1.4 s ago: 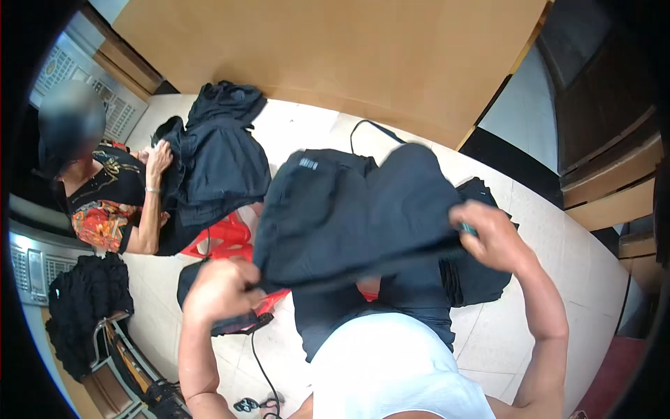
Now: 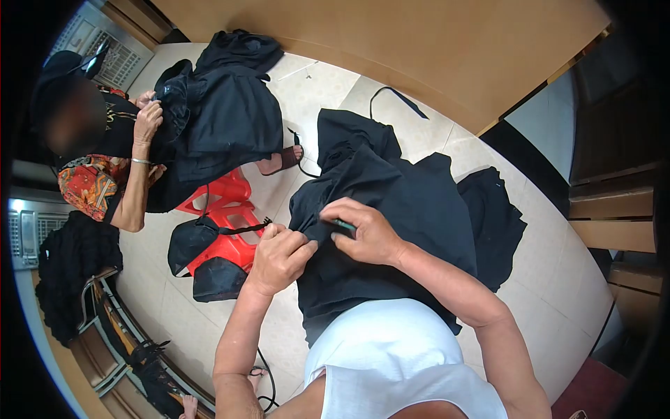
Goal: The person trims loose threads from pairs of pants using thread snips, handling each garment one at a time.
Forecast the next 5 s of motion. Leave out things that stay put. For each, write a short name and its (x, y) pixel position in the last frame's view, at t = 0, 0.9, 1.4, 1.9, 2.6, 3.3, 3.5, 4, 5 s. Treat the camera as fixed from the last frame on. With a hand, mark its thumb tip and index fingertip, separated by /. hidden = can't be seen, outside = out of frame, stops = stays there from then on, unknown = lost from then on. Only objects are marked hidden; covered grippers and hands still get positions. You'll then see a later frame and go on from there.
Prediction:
green-handled thread snips: (341, 224) (367, 263) (380, 265) (373, 205) (366, 197) (433, 180) (458, 192) (464, 204) (431, 237)
black pants: (382, 220) (380, 226) (381, 231) (385, 241) (397, 233) (393, 236) (401, 244) (414, 247) (411, 253)
left hand: (308, 245)/(309, 246) (292, 237)/(289, 248) (297, 249)/(296, 261) (315, 261)/(304, 270) (343, 274)/(331, 269) (365, 185)/(373, 186) (377, 193)/(387, 195) (391, 224)/(399, 214) (387, 228)/(386, 222)
right hand: (336, 230)/(329, 222) (378, 245)/(367, 247) (373, 266)/(371, 258) (357, 215)/(366, 206) (362, 205)/(369, 202) (421, 191)/(426, 202) (444, 198)/(448, 213) (450, 212)/(454, 228) (419, 244)/(429, 230)

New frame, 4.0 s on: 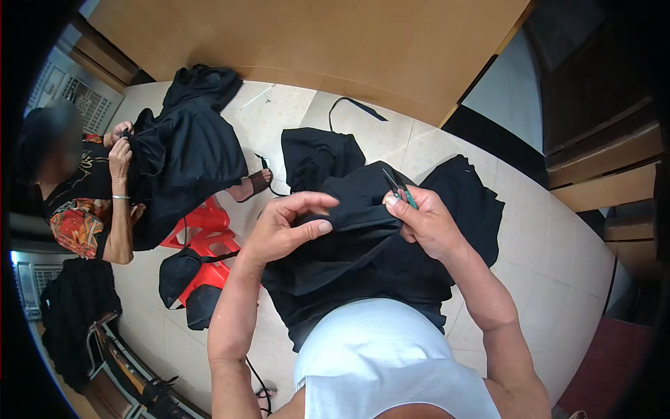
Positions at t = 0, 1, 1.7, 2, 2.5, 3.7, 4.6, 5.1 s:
green-handled thread snips: (400, 190) (370, 227) (353, 236) (358, 234) (354, 234) hidden (367, 204) (355, 275)
black pants: (356, 239) (353, 245) (353, 248) (358, 249) (358, 249) (355, 249) (372, 230) (376, 218)
left hand: (329, 221)/(335, 210) (326, 225)/(325, 220) (323, 224)/(327, 213) (325, 223)/(330, 209) (328, 224)/(331, 209) (330, 222)/(333, 204) (346, 209)/(347, 186) (329, 188)/(331, 177)
right hand: (387, 200)/(394, 214) (356, 234)/(369, 221) (353, 244)/(361, 229) stops

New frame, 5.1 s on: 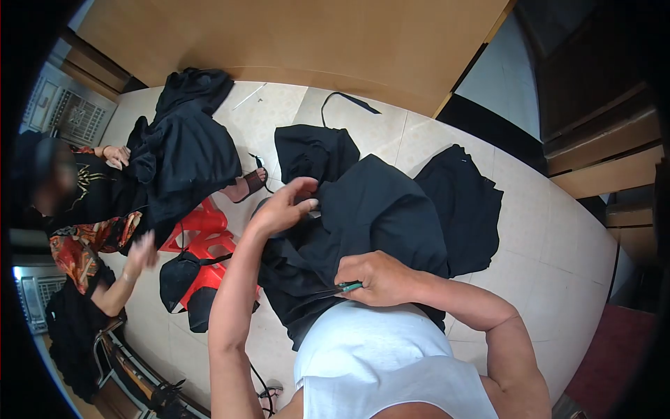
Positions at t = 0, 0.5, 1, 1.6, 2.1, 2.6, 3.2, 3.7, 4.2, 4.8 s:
green-handled thread snips: (340, 288) (363, 179) (365, 242) (372, 277) (389, 261) (373, 248) (386, 233) (398, 219) (375, 233) (373, 237)
black pants: (361, 228) (356, 253) (353, 237) (357, 241) (366, 232) (374, 224) (374, 253) stops
left hand: (314, 198)/(316, 185) (333, 217)/(336, 204) (325, 193)/(323, 192) (323, 215)/(312, 216) (334, 230)/(337, 227) (350, 246)/(346, 236) (367, 254)/(367, 213) (356, 251)/(348, 212) (351, 247)/(342, 208) (353, 251)/(348, 212)
right hand: (346, 293)/(346, 291) (351, 199)/(345, 188) (387, 220)/(378, 220) (387, 251)/(380, 253) (381, 260)/(372, 252) (377, 245)/(371, 239) (382, 239)/(377, 236) (383, 228)/(384, 233) (377, 237)/(377, 240) (372, 245)/(376, 243)

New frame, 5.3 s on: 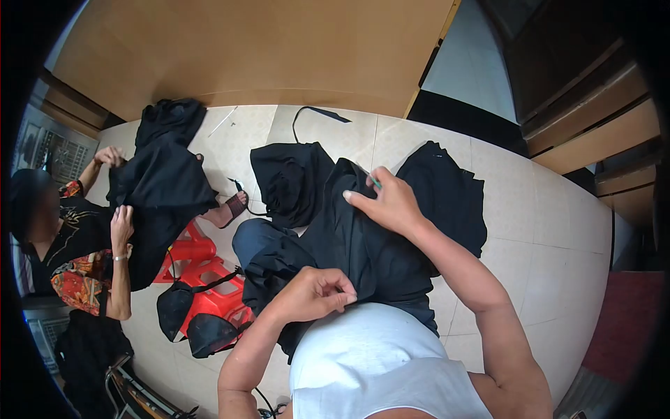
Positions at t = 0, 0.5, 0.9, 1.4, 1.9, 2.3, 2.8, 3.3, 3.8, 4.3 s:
green-handled thread snips: (375, 182) (389, 171) (416, 180) (396, 207) (409, 187) (403, 184) (444, 159) (418, 284) (533, 130) (490, 230)
black pants: (351, 246) (359, 246) (363, 244) (354, 258) (353, 261) (354, 256) (365, 231) (348, 246) (444, 103) (462, 176)
left hand: (346, 299)/(349, 297) (344, 176)/(351, 158) (367, 181)/(375, 171) (351, 190)/(353, 184) (342, 199)/(345, 185) (339, 195)/(340, 181) (323, 270)/(322, 266) (269, 319)/(271, 309) (392, 49)/(397, 42) (423, 149)/(429, 147)
right hand: (358, 196)/(369, 203) (382, 181)/(383, 189) (399, 199)/(404, 200) (383, 214)/(384, 210) (396, 204)/(390, 206) (390, 197)/(385, 198) (430, 165)/(429, 166) (418, 288)/(416, 274) (527, 132)/(528, 121) (487, 236)/(488, 228)

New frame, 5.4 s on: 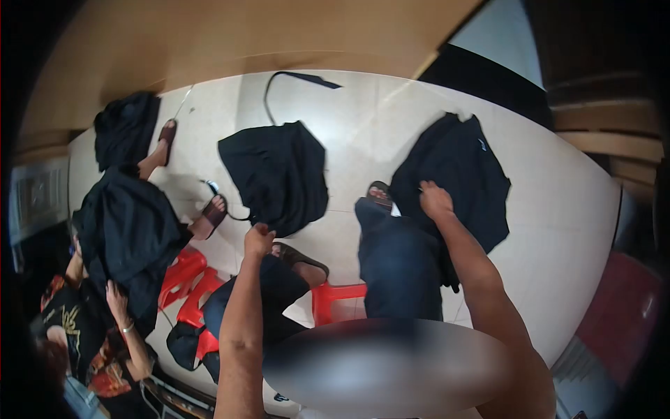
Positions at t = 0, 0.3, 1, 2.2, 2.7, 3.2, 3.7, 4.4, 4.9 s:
green-handled thread snips: hidden hidden (394, 160) (276, 159) (263, 152) (225, 139) (252, 163) (242, 303) (322, 337)
black pants: (455, 189) (439, 178) (468, 246) stops
stack of black pants: (276, 176) (276, 178) (279, 177) (279, 176) (287, 175) (263, 175) (294, 200) (290, 235) (267, 284)
long black fabric strip: (283, 73) (283, 73) (283, 73) (283, 73) (294, 105) (259, 173) (222, 270) outside outside
left hand: (272, 235)/(265, 231) (266, 222)/(254, 218) (283, 212)/(278, 214) (267, 191)/(246, 183) (230, 198)/(227, 183) (173, 234)/(152, 225) (184, 291)/(185, 295) (189, 290)/(140, 285) (150, 356)/(136, 356)
right hand: (424, 195)/(424, 186) (422, 209)/(424, 194) (387, 166)/(396, 177) (279, 178)/(285, 172) (277, 172)/(278, 161) (263, 173)/(256, 155) (288, 202)/(289, 189) (295, 317)/(292, 340) (350, 345)/(348, 356)

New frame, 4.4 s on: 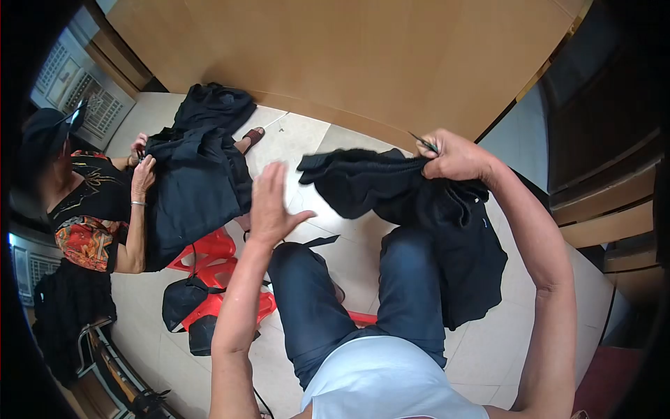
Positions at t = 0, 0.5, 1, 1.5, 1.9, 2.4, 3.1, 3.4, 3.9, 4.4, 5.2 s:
green-handled thread snips: (425, 144) (445, 168) (419, 327) (427, 308) (424, 305) (451, 269) (408, 316) (408, 305) (401, 280) (390, 300) (396, 301)
stack of black pants: (393, 189) (392, 201) (377, 275) (379, 278) (380, 276) (382, 278) (392, 278) (389, 279) (383, 275) (388, 276) (389, 274)
left hand: (300, 200)/(282, 164) (273, 193)/(292, 167) (360, 347)/(357, 324) (363, 311)/(362, 310) (358, 297)/(361, 301) (360, 302)/(362, 303) (377, 303)/(380, 303) (374, 304)/(378, 303) (364, 300)/(366, 299) (369, 303)/(370, 303) (371, 300)/(372, 301)
right hand: (431, 167)/(441, 155) (447, 192)/(449, 189) (418, 321)/(425, 319) (412, 322)/(436, 314) (410, 300)/(434, 305) (422, 277)/(450, 284) (389, 301)/(406, 312) (382, 300)/(400, 310) (400, 287)/(409, 291) (388, 304)/(390, 300) (393, 307)/(397, 301)

